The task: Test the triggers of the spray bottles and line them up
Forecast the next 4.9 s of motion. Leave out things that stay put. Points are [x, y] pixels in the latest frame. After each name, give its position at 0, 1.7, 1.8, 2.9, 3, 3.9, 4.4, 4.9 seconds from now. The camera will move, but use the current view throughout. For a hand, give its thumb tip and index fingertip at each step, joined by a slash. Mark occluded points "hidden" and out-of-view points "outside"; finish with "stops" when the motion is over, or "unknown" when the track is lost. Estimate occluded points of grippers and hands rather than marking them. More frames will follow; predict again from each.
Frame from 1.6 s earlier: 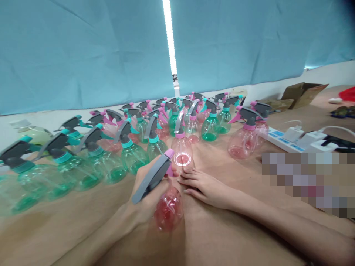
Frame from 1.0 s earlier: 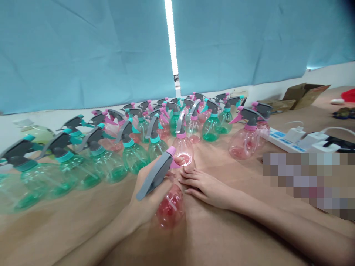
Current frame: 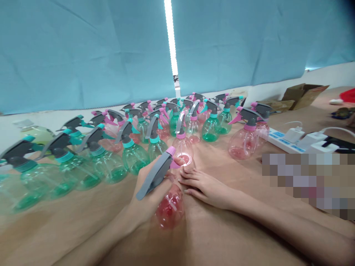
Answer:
pink spray bottle with grey trigger head: [167, 193] hidden [168, 189] [202, 177] [212, 172] [206, 138] stops
right hand: [186, 193]/[177, 183] [185, 192]/[177, 183] [185, 192]/[178, 184] [188, 213]/[188, 169] unknown

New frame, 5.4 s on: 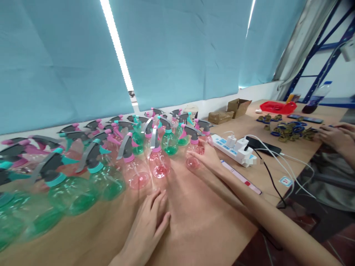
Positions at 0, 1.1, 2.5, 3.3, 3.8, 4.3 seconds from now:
pink spray bottle with grey trigger head: [194, 150] [127, 246] hidden [93, 252] [94, 251] [92, 253]
left hand: [165, 212]/[167, 194] [130, 213]/[128, 211] unknown
right hand: [188, 152]/[193, 140] outside/[132, 222] [136, 230]/[129, 222] stops

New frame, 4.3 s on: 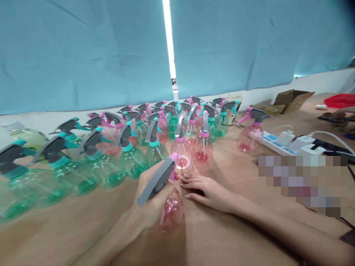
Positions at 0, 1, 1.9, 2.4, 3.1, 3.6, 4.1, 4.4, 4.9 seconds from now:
pink spray bottle with grey trigger head: [168, 200] [168, 195] stops
left hand: [170, 186]/[175, 184] [175, 181]/[177, 165] [171, 180]/[167, 180] [177, 174]/[166, 182] [171, 179]/[177, 166] [169, 175]/[174, 167] [174, 176]/[174, 153] [172, 177]/[175, 161] [170, 177]/[172, 179]

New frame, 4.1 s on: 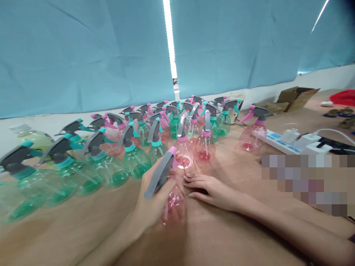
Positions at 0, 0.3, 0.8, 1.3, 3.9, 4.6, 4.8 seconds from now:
pink spray bottle with grey trigger head: [170, 192] [170, 192] [169, 194] [169, 192] [174, 194] [242, 180] [249, 166]
left hand: [177, 175]/[176, 153] [175, 176]/[177, 161] [173, 177]/[175, 178] [172, 177]/[175, 177] [180, 174]/[179, 172] [266, 165]/[246, 139] [248, 172]/[232, 149]
right hand: [190, 197]/[181, 189] [190, 197]/[181, 188] [190, 197]/[181, 188] [190, 196]/[181, 188] [191, 223]/[182, 178] [230, 201]/[230, 167] [244, 182]/[243, 154]

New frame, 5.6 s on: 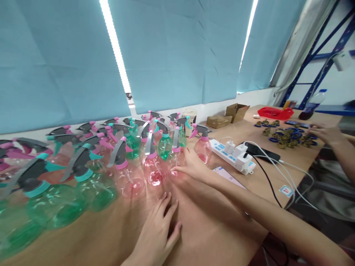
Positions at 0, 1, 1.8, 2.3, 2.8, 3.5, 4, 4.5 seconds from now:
pink spray bottle with grey trigger head: [202, 146] [203, 145] [194, 209] [125, 253] outside outside outside outside
left hand: [178, 223]/[179, 203] [176, 221]/[178, 200] [169, 217]/[165, 195] [136, 236]/[132, 205] [64, 264]/[75, 248] outside outside outside
right hand: [172, 170]/[175, 149] [198, 143]/[201, 138] [184, 196]/[193, 188] outside/[96, 254] [114, 240]/[113, 241] [121, 248]/[117, 237] stops

